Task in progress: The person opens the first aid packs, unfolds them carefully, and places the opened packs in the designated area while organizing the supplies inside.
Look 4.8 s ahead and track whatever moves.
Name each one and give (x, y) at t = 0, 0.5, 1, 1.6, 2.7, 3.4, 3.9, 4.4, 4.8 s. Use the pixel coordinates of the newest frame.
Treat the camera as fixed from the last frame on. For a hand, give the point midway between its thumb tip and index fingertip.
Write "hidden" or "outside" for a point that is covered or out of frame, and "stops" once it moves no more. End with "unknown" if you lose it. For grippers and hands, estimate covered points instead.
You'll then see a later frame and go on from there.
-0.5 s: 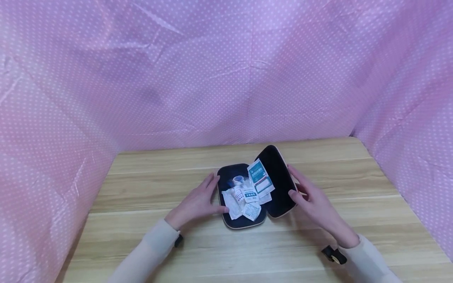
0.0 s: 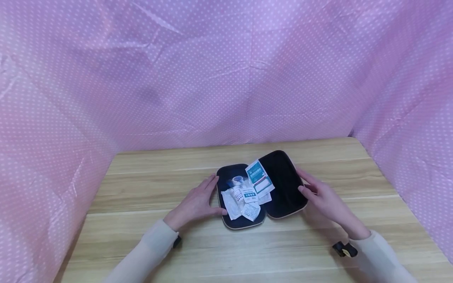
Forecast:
teal and white packet: (260, 178) (260, 178) (260, 178) (260, 178) (260, 178) (271, 173) (282, 172) (288, 173) (291, 175)
right hand: (298, 180) (302, 184) (302, 190) (293, 178) (264, 174) (279, 172) (290, 170) (296, 171) (299, 172)

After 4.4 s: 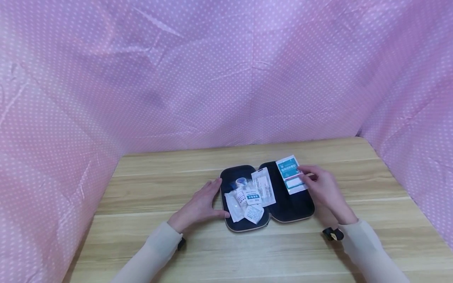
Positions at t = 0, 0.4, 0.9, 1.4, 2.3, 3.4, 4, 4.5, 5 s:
teal and white packet: (292, 175) (295, 177) (295, 179) (292, 180) (284, 181) (278, 182) (276, 183) (274, 182) (272, 180)
right hand: (300, 172) (303, 174) (302, 176) (298, 176) (292, 178) (286, 178) (286, 177) (285, 177) (279, 175)

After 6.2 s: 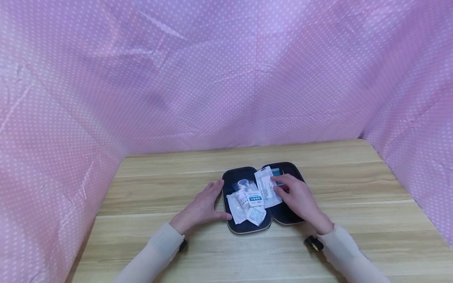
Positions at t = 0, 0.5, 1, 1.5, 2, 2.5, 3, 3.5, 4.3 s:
long white swab packet: (268, 186) (276, 182) (285, 179) (293, 175) (297, 174) (296, 175) (295, 181) (293, 183) (285, 184)
right hand: (273, 185) (282, 179) (292, 176) (301, 172) (306, 171) (304, 173) (302, 179) (299, 180) (291, 180)

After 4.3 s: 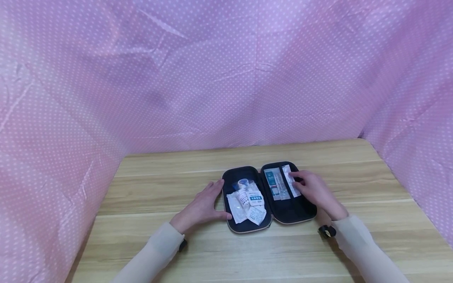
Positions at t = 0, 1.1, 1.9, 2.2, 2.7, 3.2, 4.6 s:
long white swab packet: (285, 182) (275, 183) stops
small wipe packet with blue stripe: (256, 199) (256, 199) (256, 199) (256, 199) (256, 197) (259, 198) (287, 191)
right hand: (291, 180) (287, 179) (265, 189) (257, 194) (255, 196) (259, 192) (289, 187)

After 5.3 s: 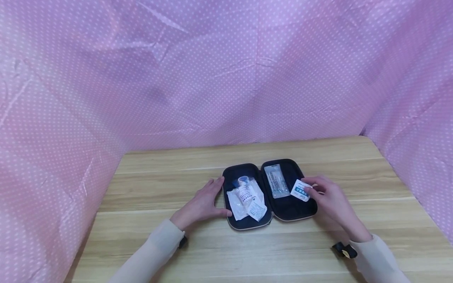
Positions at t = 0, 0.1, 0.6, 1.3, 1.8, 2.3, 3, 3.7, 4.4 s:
small wipe packet with blue stripe: (302, 190) (303, 191) (308, 194) (305, 201) (298, 204) (295, 206) (289, 208) stops
right hand: (304, 185) (306, 186) (311, 188) (304, 194) (297, 194) (300, 198) (296, 196) (281, 193) (257, 206)

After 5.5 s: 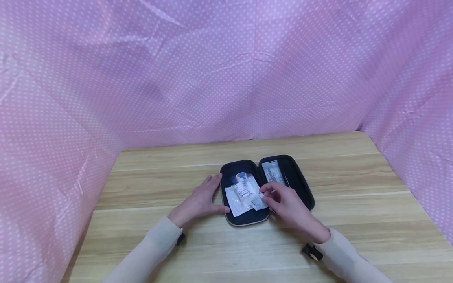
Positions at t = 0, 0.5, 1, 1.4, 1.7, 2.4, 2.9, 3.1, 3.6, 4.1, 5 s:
small white square sachet: (259, 202) (267, 196) (277, 192) (286, 191) (293, 190) (302, 192) (304, 194) (304, 195) (300, 197) (297, 200) (290, 202)
right hand: (261, 198) (270, 192) (283, 187) (292, 186) (299, 186) (308, 187) (310, 189) (310, 190) (305, 193) (300, 196) (296, 196)

